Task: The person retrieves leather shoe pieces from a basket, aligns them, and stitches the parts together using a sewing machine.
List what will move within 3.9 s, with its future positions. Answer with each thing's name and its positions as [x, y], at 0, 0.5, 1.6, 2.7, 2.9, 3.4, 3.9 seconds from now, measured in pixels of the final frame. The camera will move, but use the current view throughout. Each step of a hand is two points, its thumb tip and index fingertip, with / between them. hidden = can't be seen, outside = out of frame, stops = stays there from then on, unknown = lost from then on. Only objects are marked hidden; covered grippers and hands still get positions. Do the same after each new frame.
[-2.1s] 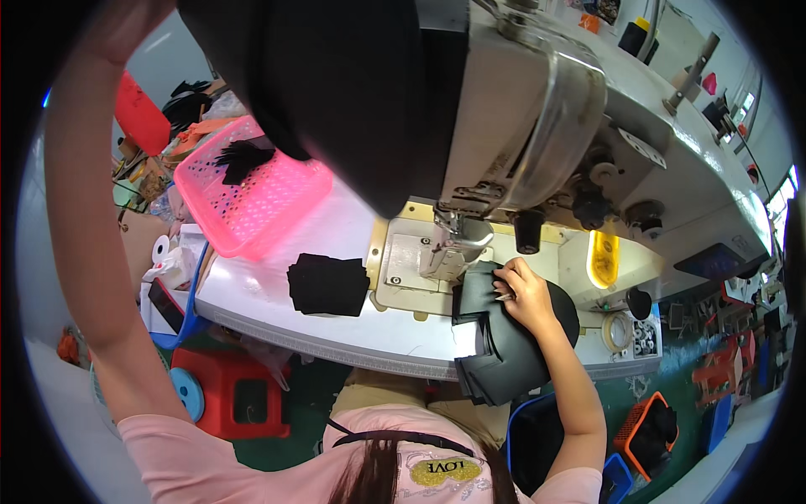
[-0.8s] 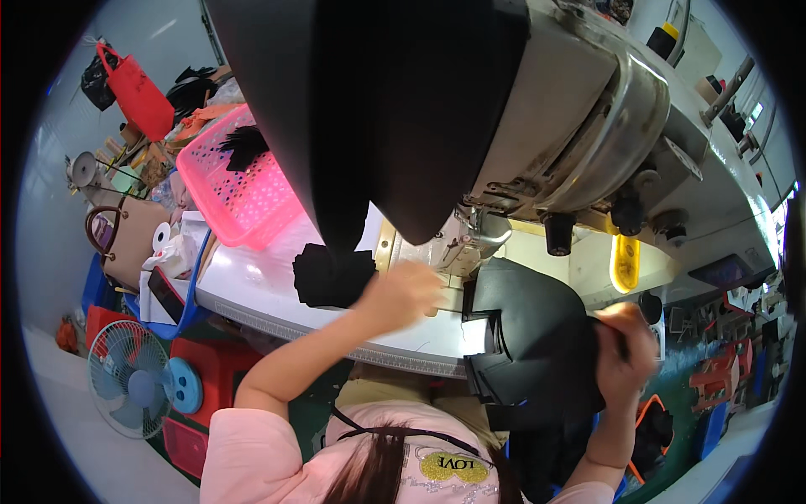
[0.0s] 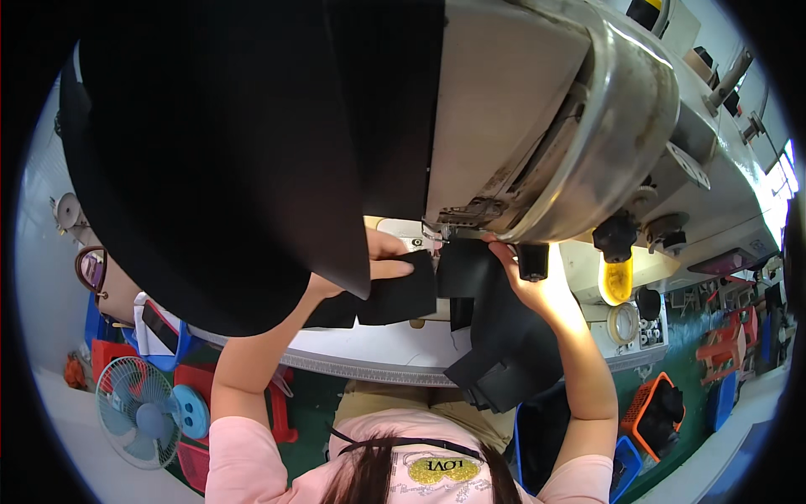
metal thread snips: hidden hidden [477, 317] [499, 279] [468, 339] [485, 297] [472, 312]
curved black leather shoe vamp: [501, 309] [499, 302] [487, 272] [476, 298] [490, 275] [466, 284] [461, 274]
small black leather panel: [398, 290] [412, 270] [428, 268] [418, 247] [417, 244] [412, 238] [428, 270]
left hand: [399, 277]/[400, 262] [439, 247]/[432, 222] [431, 284]/[430, 267] [422, 253]/[431, 240] [413, 267]/[420, 255] [385, 276]/[394, 269] [431, 245]/[426, 229]
right hand: [501, 252]/[498, 240] [497, 252]/[501, 238] [477, 285]/[469, 265] [491, 259]/[479, 244] [472, 316]/[454, 289] [483, 290]/[473, 268] [460, 304]/[461, 259]

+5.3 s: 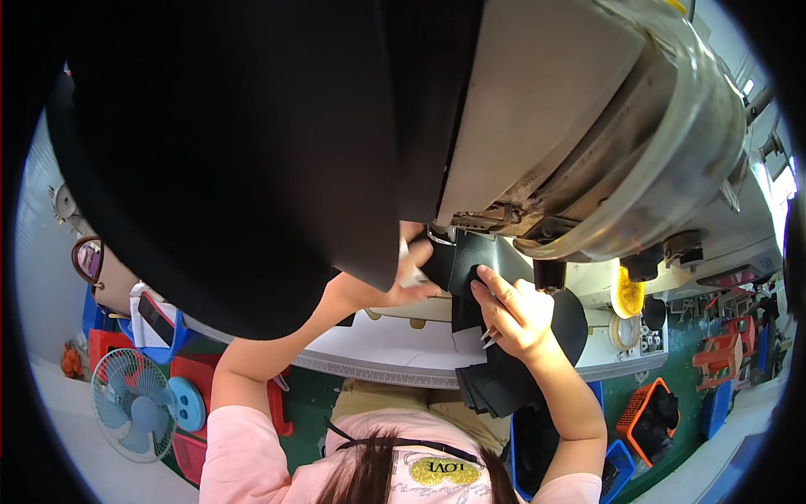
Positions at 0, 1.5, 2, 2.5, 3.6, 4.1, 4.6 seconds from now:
metal thread snips: [490, 336] [538, 309] [511, 286] [502, 292] hidden [525, 292] hidden
curved black leather shoe vamp: [485, 265] hidden [212, 169] hidden [235, 114] stops
curved black leather shoe vamp: hidden [514, 331] [523, 333] [522, 331] [580, 375] [511, 339] [504, 311]
small black leather panel: hidden [317, 298] [317, 298] [317, 298] [317, 298] [331, 294] [375, 296]
left hand: [434, 260]/[428, 240] [398, 209]/[401, 195] [227, 96]/[224, 66] unknown
right hand: [489, 312]/[482, 284] [521, 298]/[523, 289] [501, 290]/[502, 273] [501, 288]/[503, 279] [632, 347]/[641, 336] [514, 278]/[514, 267] [500, 253]/[499, 243]

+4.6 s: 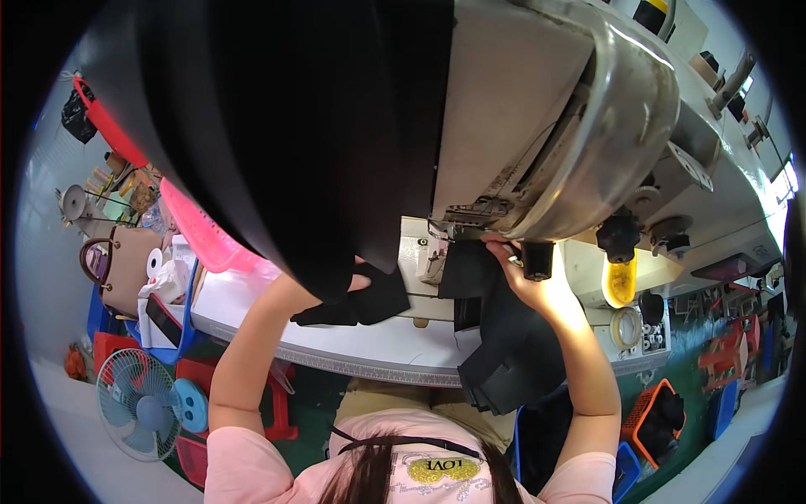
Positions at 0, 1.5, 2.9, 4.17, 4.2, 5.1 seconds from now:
metal thread snips: hidden [475, 317] [495, 311] [472, 312] stops
curved black leather shoe vamp: [504, 310] [484, 274] [474, 308] [475, 272] stops
small black leather panel: [378, 294] [428, 267] hidden [438, 265] stops
left hand: [366, 282]/[365, 268] [439, 253]/[429, 229] [431, 248]/[438, 239] [438, 247]/[429, 242] [438, 245]/[430, 239] [430, 221]/[428, 210]
right hand: [499, 254]/[498, 244] [454, 302]/[468, 259] [494, 279]/[480, 263] [473, 296]/[468, 263] [475, 295]/[467, 264] [482, 299]/[472, 263]

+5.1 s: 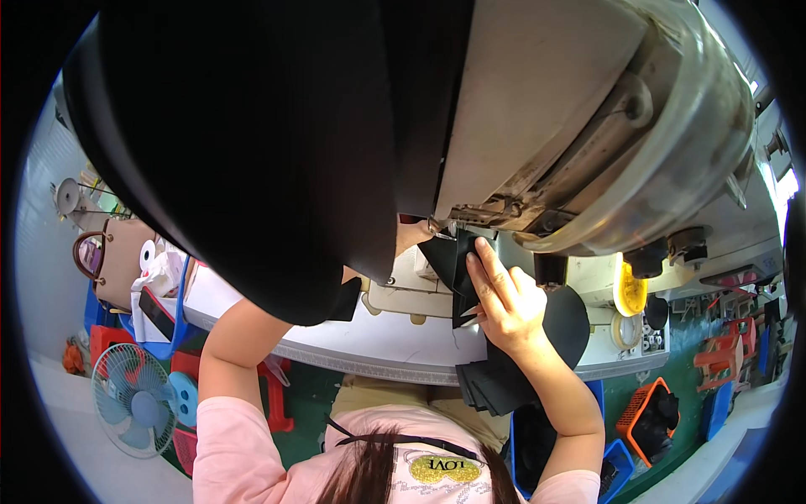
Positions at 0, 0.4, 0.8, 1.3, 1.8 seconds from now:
metal thread snips: [475, 315] [483, 324] [497, 349] [517, 351] [538, 353]
curved black leather shoe vamp: [477, 268] [482, 262] [488, 266] [504, 270] [509, 263]
left hand: [430, 213]/[427, 201] [413, 227]/[414, 210] [435, 231]/[428, 207] [439, 214]/[436, 203] [434, 241]/[433, 226]
right hand: [483, 296]/[474, 259] [495, 303]/[477, 267] [516, 330]/[516, 294] [775, 269]/[772, 268] [545, 314]/[552, 301]

